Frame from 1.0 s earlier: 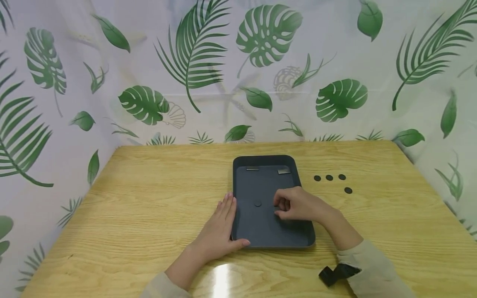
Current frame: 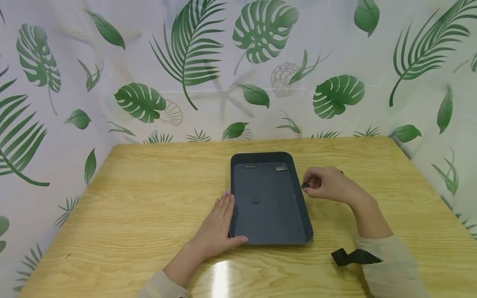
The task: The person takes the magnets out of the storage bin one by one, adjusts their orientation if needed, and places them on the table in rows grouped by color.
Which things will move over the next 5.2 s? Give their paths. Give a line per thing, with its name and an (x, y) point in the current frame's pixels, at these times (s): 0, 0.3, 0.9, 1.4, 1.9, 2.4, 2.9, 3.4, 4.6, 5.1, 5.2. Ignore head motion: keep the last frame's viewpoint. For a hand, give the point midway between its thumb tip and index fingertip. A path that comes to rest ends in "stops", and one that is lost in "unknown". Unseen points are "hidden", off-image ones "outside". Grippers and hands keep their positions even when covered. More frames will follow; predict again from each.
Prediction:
black round magnet: (306, 186) (312, 182) (329, 177) (331, 181) (331, 186) stops
right hand: (307, 185) (313, 182) (328, 177) (330, 180) (330, 184) (330, 185) (331, 184) (330, 185) (327, 169) (315, 170) (313, 170)

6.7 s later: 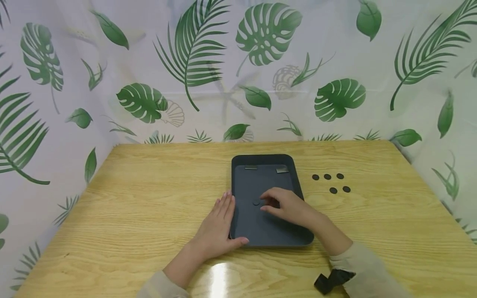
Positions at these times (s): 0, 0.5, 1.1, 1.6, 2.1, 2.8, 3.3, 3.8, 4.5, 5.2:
black round magnet: (256, 202) (256, 202) (255, 213) (258, 220) (260, 223) (263, 217) (274, 204) (288, 194) (313, 181) (322, 178)
right hand: (267, 200) (262, 201) (262, 209) (263, 215) (265, 217) (268, 212) (278, 202) (292, 192) (315, 181) (321, 179)

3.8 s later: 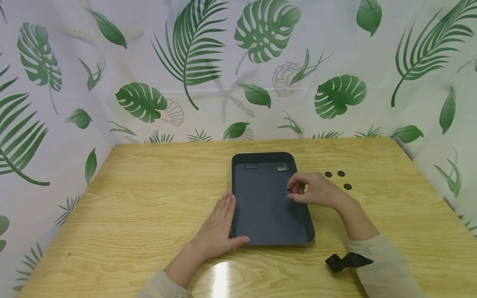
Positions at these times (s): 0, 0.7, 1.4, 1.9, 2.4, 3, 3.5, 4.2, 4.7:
black round magnet: (288, 192) (314, 179) (322, 176) (320, 179) (320, 185) stops
right hand: (293, 191) (315, 179) (322, 177) (321, 179) (320, 183) (320, 185) (320, 184) (324, 171) (320, 166)

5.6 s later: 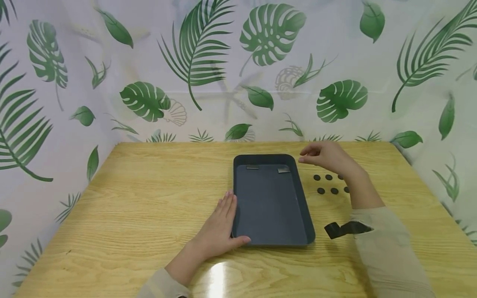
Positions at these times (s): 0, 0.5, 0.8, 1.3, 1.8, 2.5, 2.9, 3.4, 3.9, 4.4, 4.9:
silver rectangular magnet: (253, 167) (253, 167) (253, 167) (253, 167) (253, 167) (253, 167) (252, 167) (250, 170) (250, 172) (253, 181) (254, 175)
right hand: (301, 157) (284, 153) (275, 151) (268, 150) (265, 151) (260, 161) (257, 166) (257, 171) (256, 170) (260, 182) (258, 173)

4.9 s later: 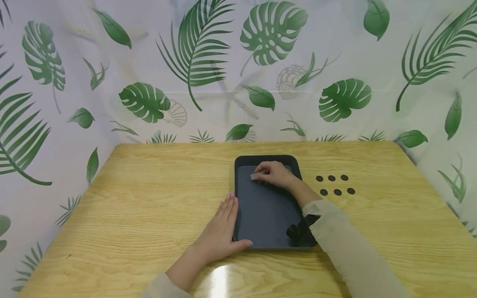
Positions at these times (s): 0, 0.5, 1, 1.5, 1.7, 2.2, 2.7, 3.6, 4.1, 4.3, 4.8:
silver rectangular magnet: (256, 176) (256, 182) (255, 183) (254, 183) (254, 183) (251, 187) (252, 186) (261, 191) (276, 194) (283, 195) (303, 197)
right hand: (260, 174) (261, 180) (263, 182) (262, 181) (262, 182) (260, 185) (262, 185) (270, 190) (283, 193) (290, 194) (308, 196)

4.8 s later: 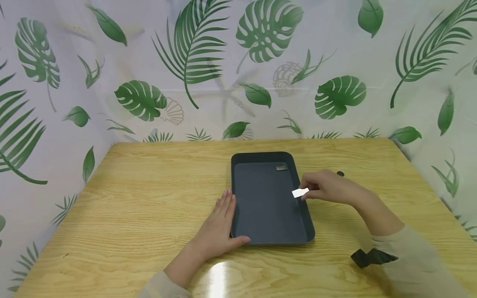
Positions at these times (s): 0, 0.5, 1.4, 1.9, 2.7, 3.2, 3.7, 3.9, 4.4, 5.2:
silver rectangular magnet: (300, 193) (317, 194) (319, 203) (320, 207) stops
right hand: (304, 192) (319, 193) (321, 201) (322, 204) (322, 205) (322, 205) (322, 204) (322, 202) (321, 196) (309, 186)

